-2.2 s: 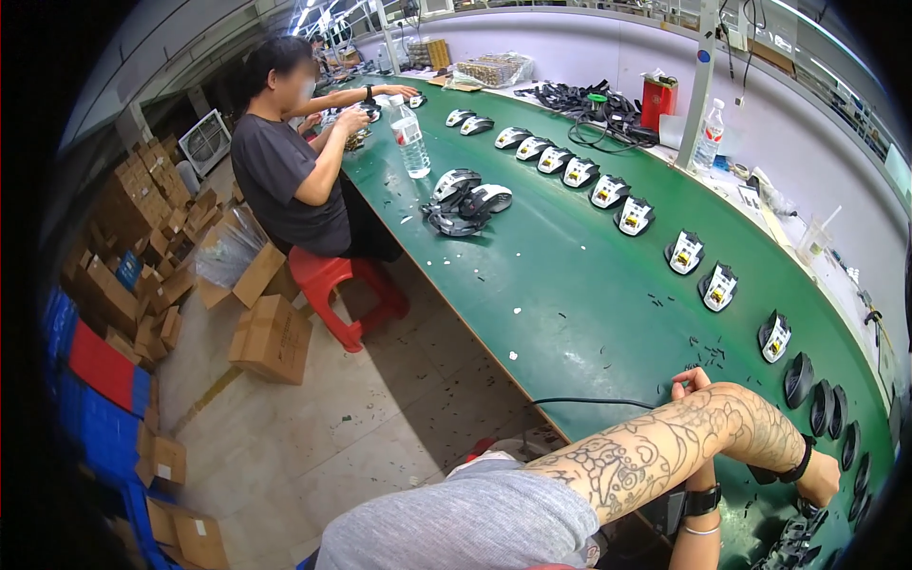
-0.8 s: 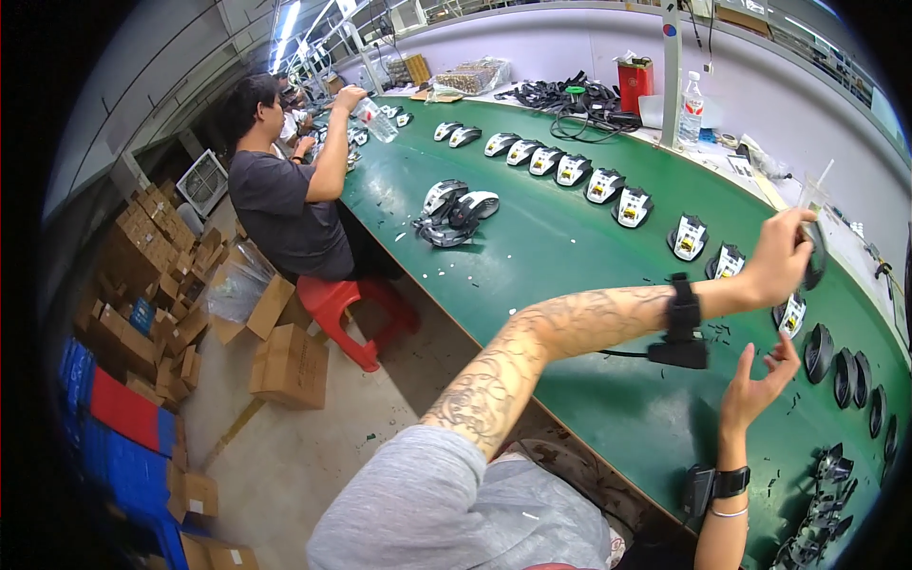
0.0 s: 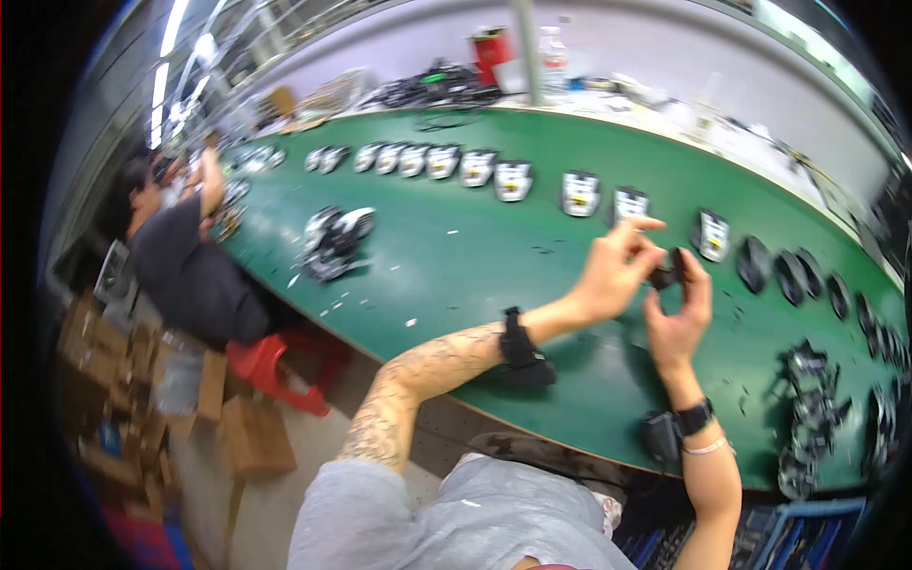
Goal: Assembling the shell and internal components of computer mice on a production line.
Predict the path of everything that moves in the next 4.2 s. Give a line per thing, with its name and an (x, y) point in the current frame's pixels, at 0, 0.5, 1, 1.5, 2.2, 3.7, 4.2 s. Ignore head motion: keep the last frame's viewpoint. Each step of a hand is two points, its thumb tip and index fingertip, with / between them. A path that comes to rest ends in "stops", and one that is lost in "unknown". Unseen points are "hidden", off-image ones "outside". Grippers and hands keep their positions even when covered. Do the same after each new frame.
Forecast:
black mouse top shell: (670, 271) (706, 264) (742, 256) (755, 261) (698, 256) (637, 265) (634, 270)
white and black mouse body: (711, 235) (711, 235) (706, 221) (702, 210) (652, 248) (630, 267) (622, 276)
left hand: (657, 253)/(660, 228) (709, 236)/(709, 237) (739, 253)/(714, 209) (713, 202)/(707, 181) (676, 256)/(661, 198) (609, 248)/(622, 248) (640, 268)/(627, 254)
right hand: (659, 291)/(684, 253) (702, 283)/(724, 244) (734, 267)/(752, 242) (747, 270)/(778, 249) (690, 274)/(711, 236) (627, 297)/(657, 265) (639, 301)/(657, 263)

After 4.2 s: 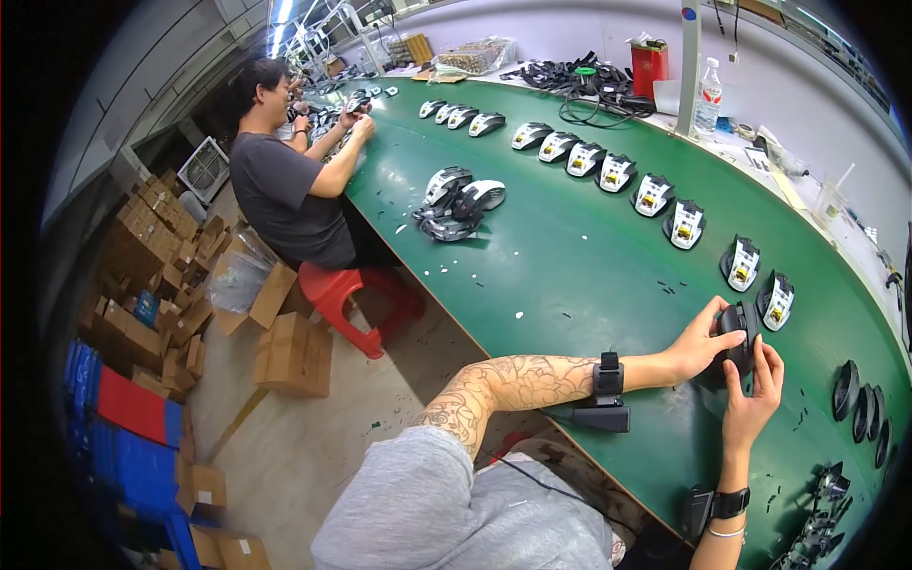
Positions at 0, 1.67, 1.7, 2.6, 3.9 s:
black mouse top shell: (741, 338) (744, 357) (743, 360) (769, 363) (830, 365)
white and black mouse body: (732, 342) (729, 351) (728, 354) (757, 359) (827, 368)
left hand: (742, 335)/(734, 317) (691, 265)/(700, 287) (692, 268)/(701, 291) (718, 339)/(707, 360) (724, 370)/(713, 378)
right hand: (730, 366)/(757, 337) (710, 357)/(748, 330) (707, 362)/(750, 332) (726, 353)/(762, 325) (797, 488)/(819, 491)

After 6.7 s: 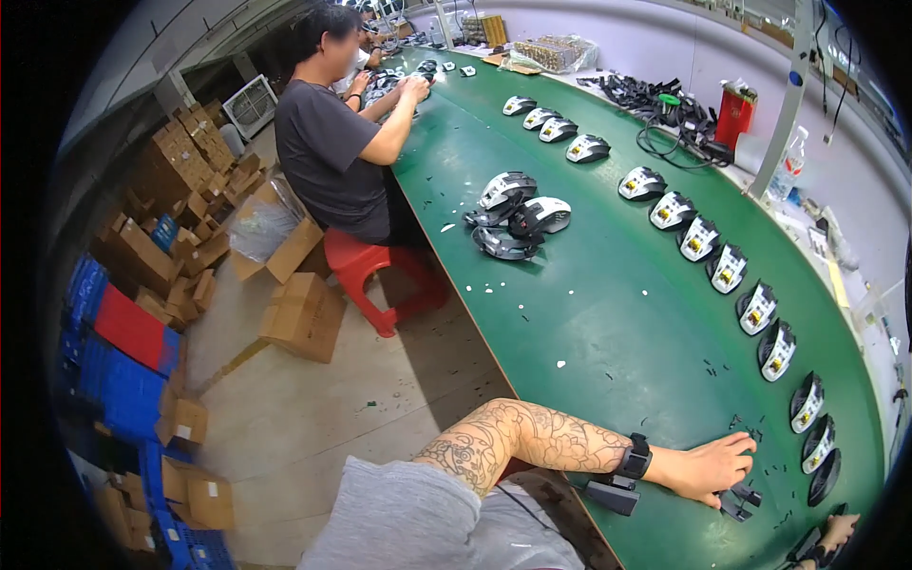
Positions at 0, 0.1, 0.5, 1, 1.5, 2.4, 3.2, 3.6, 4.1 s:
black mouse top shell: (738, 500) (745, 497) (767, 454) (763, 488) (755, 468) (809, 469) (831, 498) (829, 492) (810, 470)
white and black mouse body: (818, 443) (818, 443) (818, 443) (818, 443) (818, 443) (818, 443) (831, 475) (850, 473) (789, 467)
left hand: (712, 509)/(731, 480) (720, 501)/(739, 472) (754, 480)/(766, 443) (743, 484)/(759, 467) (749, 462)/(743, 461) (819, 417)/(822, 388) (819, 470)/(833, 406) (825, 462)/(846, 409) (744, 465)/(767, 427)

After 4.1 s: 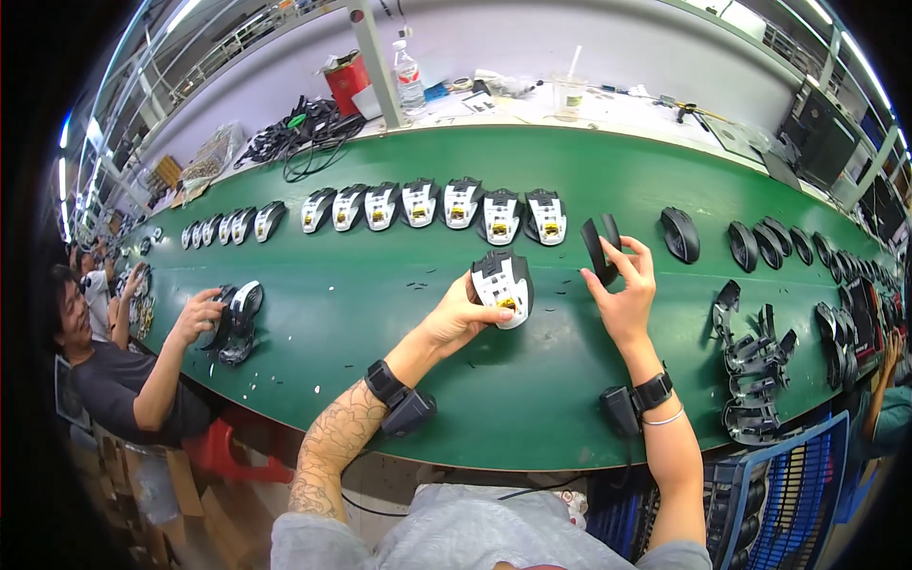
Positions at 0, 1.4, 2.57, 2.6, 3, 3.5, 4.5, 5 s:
black mouse top shell: (601, 249) (524, 283) (489, 291) (487, 293) (484, 301) (477, 302) (640, 201) (650, 216)
white and black mouse body: (502, 288) (506, 287) (481, 299) (479, 300) (478, 307) (473, 308) (637, 205) (648, 219)
white and black mouse body: (544, 217) (544, 217) (544, 217) (544, 217) (544, 217) (544, 217) (544, 217) (503, 218)
left hand: (509, 316)/(510, 270) (498, 299)/(474, 262) (484, 299)/(477, 277) (482, 299)/(477, 279) (477, 300)/(479, 286) (438, 275)/(470, 279) (446, 256)/(446, 252) (384, 177)/(355, 177)
right hand: (591, 273)/(604, 240) (517, 328)/(541, 278) (514, 309)/(514, 300) (513, 308)/(513, 302) (508, 313)/(509, 311) (474, 342)/(501, 287) (631, 212)/(656, 213) (518, 207)/(546, 177)

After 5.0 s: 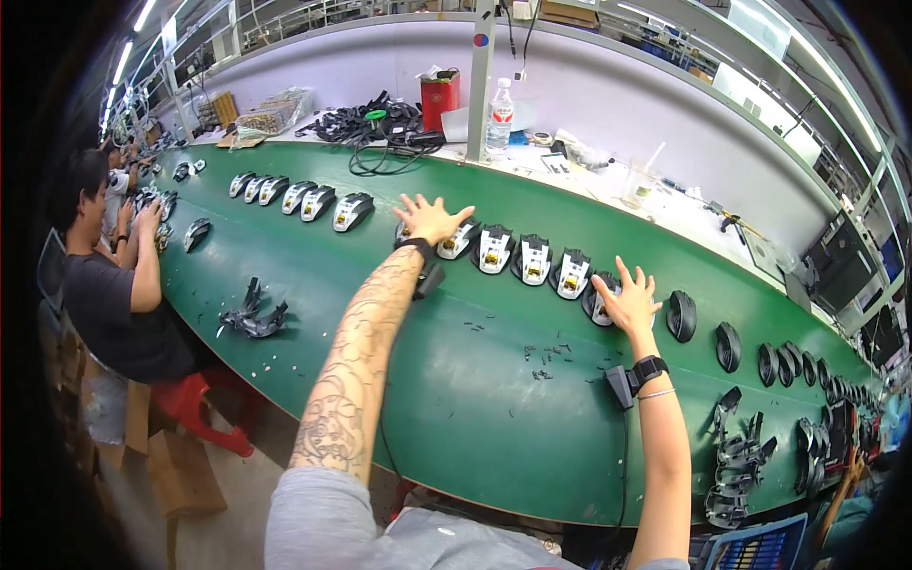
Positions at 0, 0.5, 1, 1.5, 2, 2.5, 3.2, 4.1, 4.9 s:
black mouse top shell: (724, 409) (724, 409) (724, 409) (724, 409) (724, 409) (731, 362) (619, 334) (682, 336) (644, 334)
white and black mouse body: (603, 299) (643, 303) (624, 297) (623, 299) (654, 313) (654, 313) (654, 313) (624, 301) (646, 335)
white and black mouse body: (571, 274) (604, 295) (573, 292) (572, 288) (624, 296) stops
white and black mouse body: (533, 259) (533, 259) (546, 262) (526, 262) (516, 262) (612, 281) stops
white and black mouse body: (493, 249) (493, 249) (493, 249) (488, 246) (519, 254) (571, 268) stops
white and black mouse body: (457, 239) (500, 249) (456, 240) (498, 251) stops
white and black mouse body: (443, 236) (429, 235) (416, 234) (453, 237) stops
white and black mouse body: (405, 232) (415, 222) (385, 217) (429, 225) stops
left hand: (473, 210)/(438, 198) (511, 234)/(478, 206) (463, 229)/(429, 210) (534, 256)/(519, 234) (511, 256)/(502, 226) (603, 341)/(610, 307) (591, 309)/(593, 319) (621, 300)/(600, 268) (606, 303)/(623, 319)
right hand: (594, 283)/(620, 262) (590, 279)/(615, 263) (555, 279)/(581, 259) (545, 266)/(570, 266) (633, 307)/(676, 295) (714, 364)/(731, 351) (588, 359)/(623, 316) (662, 344)/(676, 330) (625, 360)/(657, 333)

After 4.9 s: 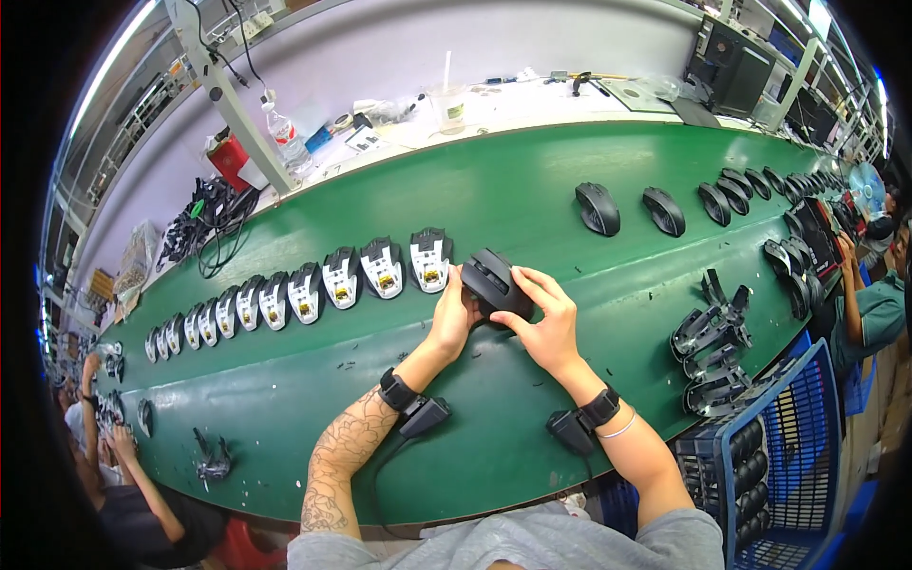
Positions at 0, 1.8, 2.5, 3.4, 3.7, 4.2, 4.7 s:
black mouse top shell: (497, 282) (503, 273) (537, 247) (534, 241) (538, 241) (560, 241) (560, 241)
white and black mouse body: (490, 289) (501, 281) (534, 251) (531, 244) (535, 244) (557, 246) (557, 246)
black mouse top shell: hidden hidden (701, 333) (691, 325) (700, 270) (531, 270) (532, 266)
left hand: (449, 266)/(484, 265) (445, 253)/(496, 282) (646, 334)/(647, 316) (675, 350)/(667, 339) (680, 312)/(663, 306) (508, 301)/(502, 292) (510, 240)/(502, 277)
right hand: (496, 317)/(517, 269) (517, 290)/(521, 283) (531, 273)/(562, 238) (524, 262)/(541, 249) (552, 255)/(546, 240) (521, 293)/(528, 244) (516, 290)/(543, 248)

